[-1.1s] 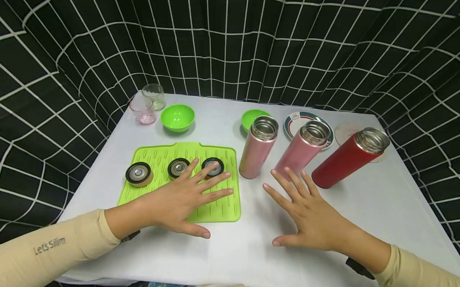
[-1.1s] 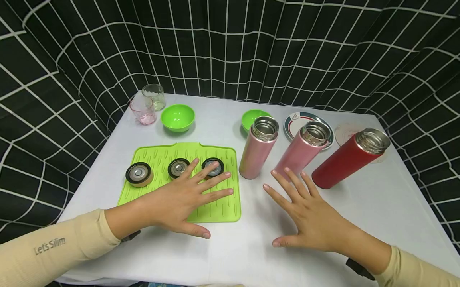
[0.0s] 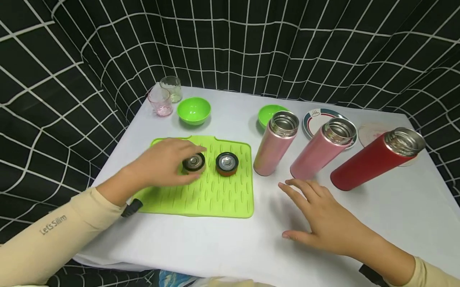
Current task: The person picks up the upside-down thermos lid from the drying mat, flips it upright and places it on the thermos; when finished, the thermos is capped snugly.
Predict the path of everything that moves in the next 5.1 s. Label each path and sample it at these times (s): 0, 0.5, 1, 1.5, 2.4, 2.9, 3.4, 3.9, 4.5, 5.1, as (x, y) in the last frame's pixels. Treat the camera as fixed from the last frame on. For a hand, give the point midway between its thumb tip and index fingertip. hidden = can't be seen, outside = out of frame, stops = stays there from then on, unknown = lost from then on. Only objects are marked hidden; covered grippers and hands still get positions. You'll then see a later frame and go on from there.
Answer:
pink thermos lid with steel top: hidden (156, 163) (213, 179) (252, 200) (262, 151) (285, 119) stops
left hand: (206, 166) (162, 167) (217, 182) (258, 200) (274, 155) (296, 121) (295, 121) (295, 121) (293, 121) (290, 117)
right hand: (285, 211) (280, 208) (256, 201) (258, 198) (283, 168) (273, 145) stops

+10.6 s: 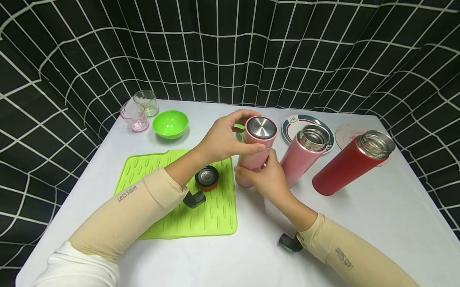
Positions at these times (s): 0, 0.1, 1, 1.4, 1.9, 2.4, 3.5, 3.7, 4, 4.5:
pink thermos lid with steel top: hidden hidden (170, 177) (171, 176) (200, 191) (233, 208) (250, 203) (243, 194) (236, 190) (244, 182)
pink thermos: (301, 157) (301, 157) (301, 157) (301, 157) (301, 157) (301, 157) (301, 157) (301, 157) (299, 159) (286, 194)
left hand: (266, 132) (265, 132) (180, 176) (176, 178) (206, 192) (239, 208) (257, 207) (251, 200) (245, 194) (255, 186)
right hand: (252, 158) (255, 162) (275, 206) (270, 206) (239, 199) (238, 209) (272, 197) (304, 168) (295, 160) (275, 201)

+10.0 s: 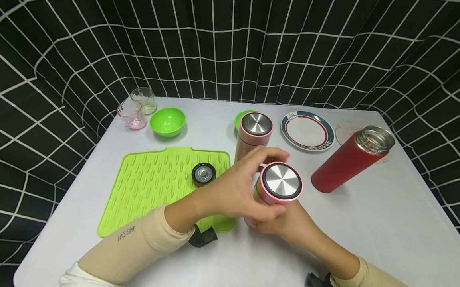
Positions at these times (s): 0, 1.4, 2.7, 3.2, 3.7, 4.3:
pink thermos lid with steel top: (280, 183) (282, 183) (283, 185) (282, 184) (307, 159) hidden
pink thermos: (263, 205) (264, 205) (265, 206) (265, 206) (291, 180) hidden
left hand: (291, 187) (289, 188) (291, 188) (291, 189) (246, 188) (213, 169)
right hand: (257, 214) (259, 215) (262, 217) (263, 218) (283, 192) unknown

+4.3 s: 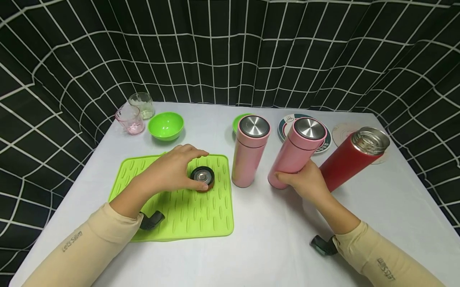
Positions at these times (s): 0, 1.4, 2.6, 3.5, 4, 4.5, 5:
red thermos lid with steel top: (203, 178) (213, 190) (249, 199) (237, 193) (232, 188) (237, 183) (266, 180)
red thermos: (349, 160) (349, 160) (349, 160) (349, 160) (347, 163) (322, 191) (270, 212)
left hand: (212, 172) (219, 194) (251, 195) (247, 197) (243, 194) (245, 186) (272, 184)

